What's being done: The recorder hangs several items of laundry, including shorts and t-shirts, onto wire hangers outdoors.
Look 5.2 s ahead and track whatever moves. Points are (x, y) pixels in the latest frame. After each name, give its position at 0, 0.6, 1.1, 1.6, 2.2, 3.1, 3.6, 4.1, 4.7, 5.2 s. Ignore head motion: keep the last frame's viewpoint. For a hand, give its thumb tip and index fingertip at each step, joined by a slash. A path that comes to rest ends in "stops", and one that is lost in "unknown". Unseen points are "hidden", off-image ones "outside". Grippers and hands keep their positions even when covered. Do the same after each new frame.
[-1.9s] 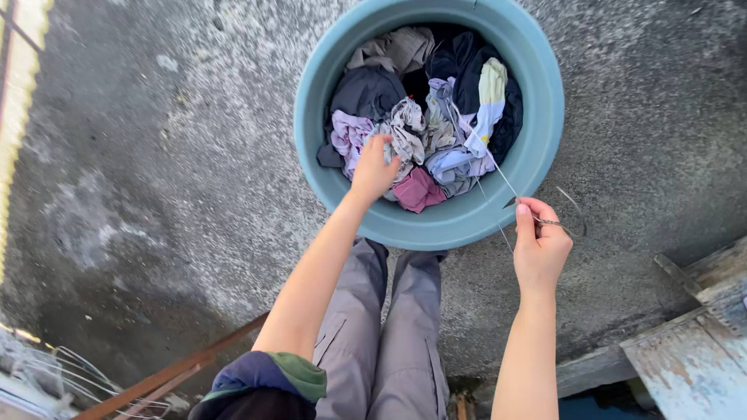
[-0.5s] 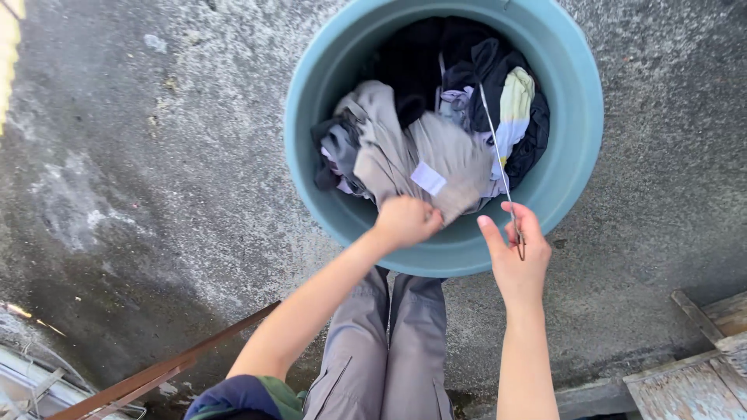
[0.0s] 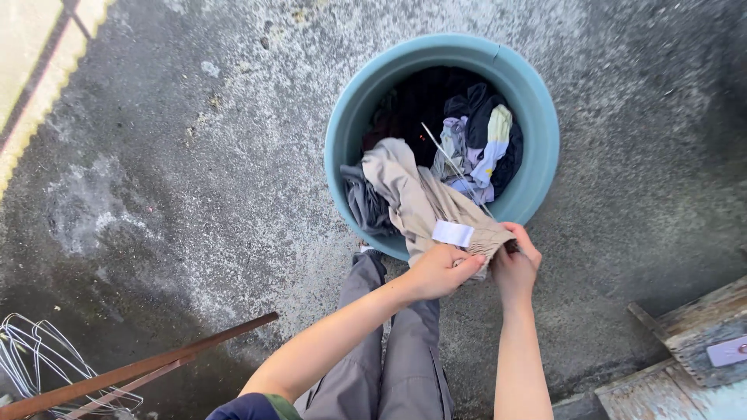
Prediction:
beige drawstring pants: (430, 208) (489, 210) (569, 247) hidden hidden hidden hidden hidden hidden hidden
wire hanger: (465, 181) (603, 149) outside hidden hidden hidden hidden hidden hidden hidden
left hand: (481, 261)/(470, 278) (402, 185)/(418, 170) (370, 153)/(386, 153) unknown
right hand: (496, 236)/(496, 227) (599, 211)/(592, 212) outside unknown

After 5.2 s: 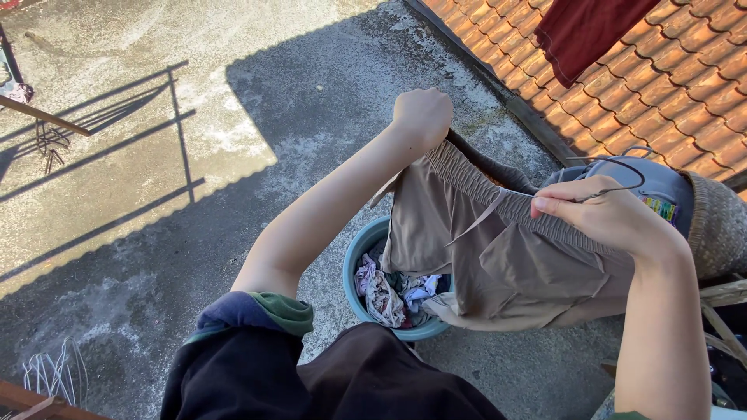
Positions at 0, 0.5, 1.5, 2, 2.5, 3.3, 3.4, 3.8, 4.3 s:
beige drawstring pants: (496, 245) (488, 239) (432, 196) (436, 193) (458, 193) (459, 195) (464, 194) (464, 206) (425, 184)
wire hanger: (546, 192) (549, 162) (494, 110) (505, 118) (511, 106) (509, 98) (507, 100) (484, 124) (488, 101)
left hand: (436, 123)/(436, 124) (476, 150)/(447, 128) (390, 115)/(375, 84) (386, 130)/(367, 114) (341, 138)/(345, 106) (361, 156)/(355, 142) (369, 180)/(363, 160) (380, 154)/(364, 136) (377, 118)/(342, 123)
right hand: (540, 205)/(537, 205) (563, 169)/(555, 175) (551, 174)/(556, 164) (579, 140)/(592, 125) (591, 156)/(597, 155) (580, 162)/(589, 161) (586, 159)/(590, 149) (582, 153)/(583, 152) (549, 169)/(560, 133)

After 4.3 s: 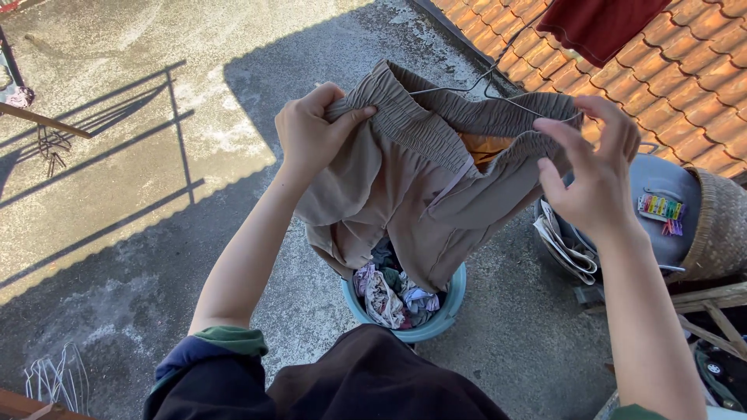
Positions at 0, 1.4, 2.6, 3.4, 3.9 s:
beige drawstring pants: (420, 175) (329, 160) (68, 198) outside outside
wire hanger: (481, 91) hidden outside outside outside
right hand: (542, 158)/(552, 121) (410, 39)/(415, 19) outside outside outside

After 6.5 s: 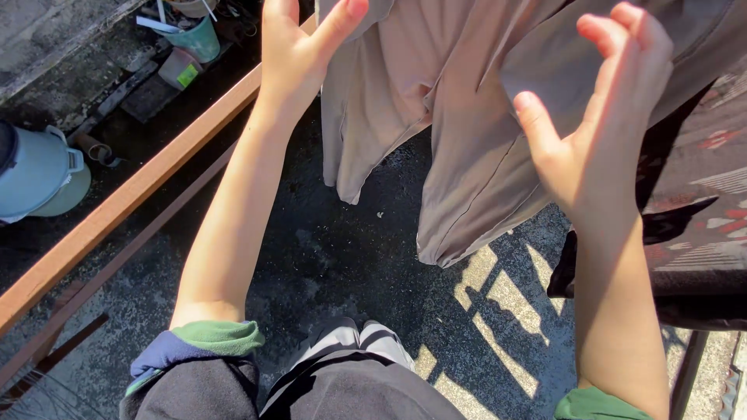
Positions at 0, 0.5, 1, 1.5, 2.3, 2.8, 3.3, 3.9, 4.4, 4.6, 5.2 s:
right hand: (530, 106)/(592, 35) (271, 295)/(241, 198) outside outside outside outside outside outside (117, 334)/(137, 276) (168, 309)/(197, 267) (291, 355)/(310, 350)

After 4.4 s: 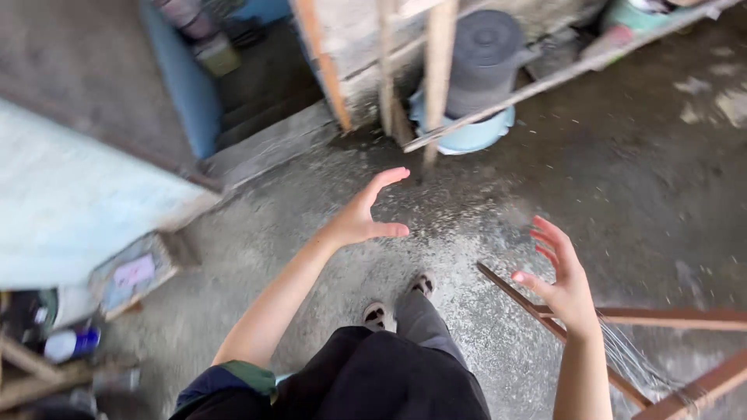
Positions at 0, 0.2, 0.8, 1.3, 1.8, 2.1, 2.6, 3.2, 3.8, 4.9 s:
wire hanger: hidden hidden hidden hidden hidden outside outside outside (452, 414) outside
left hand: (407, 236)/(405, 172) (460, 208)/(472, 157) (639, 251)/(658, 245) (643, 364)/(642, 368) (586, 411)/(598, 411) outside outside (548, 407)/(580, 415) (487, 417)/outside outside
right hand: (511, 278)/(539, 221) (547, 266)/(582, 228) (603, 355)/(618, 356) outside outside outside outside (500, 408)/(500, 408) (419, 415)/(421, 412) outside

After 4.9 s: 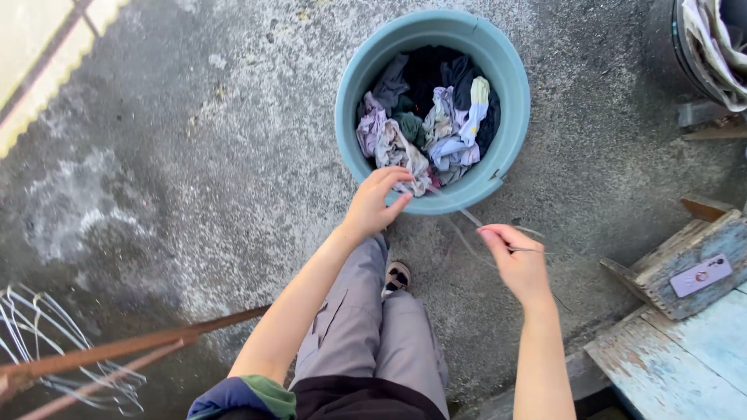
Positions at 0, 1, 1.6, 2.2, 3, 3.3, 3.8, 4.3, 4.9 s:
wire hanger: (469, 224) (460, 72) (451, 69) (459, 72) (496, 138) (544, 79) outside hidden hidden
black garment: (423, 72) (423, 72) (423, 72) outside outside hidden hidden hidden hidden
left hand: (412, 198)/(411, 181) (387, 110)/(393, 86) (384, 90)/(376, 79) (394, 95)/(392, 91) (414, 90)/(417, 89) (433, 48)/(449, 23) unknown
right hand: (485, 231)/(483, 226) (470, 77)/(469, 75) (464, 83)/(464, 80) (468, 86)/(466, 83) (505, 140)/(499, 141) (554, 112)/(548, 116) outside unknown

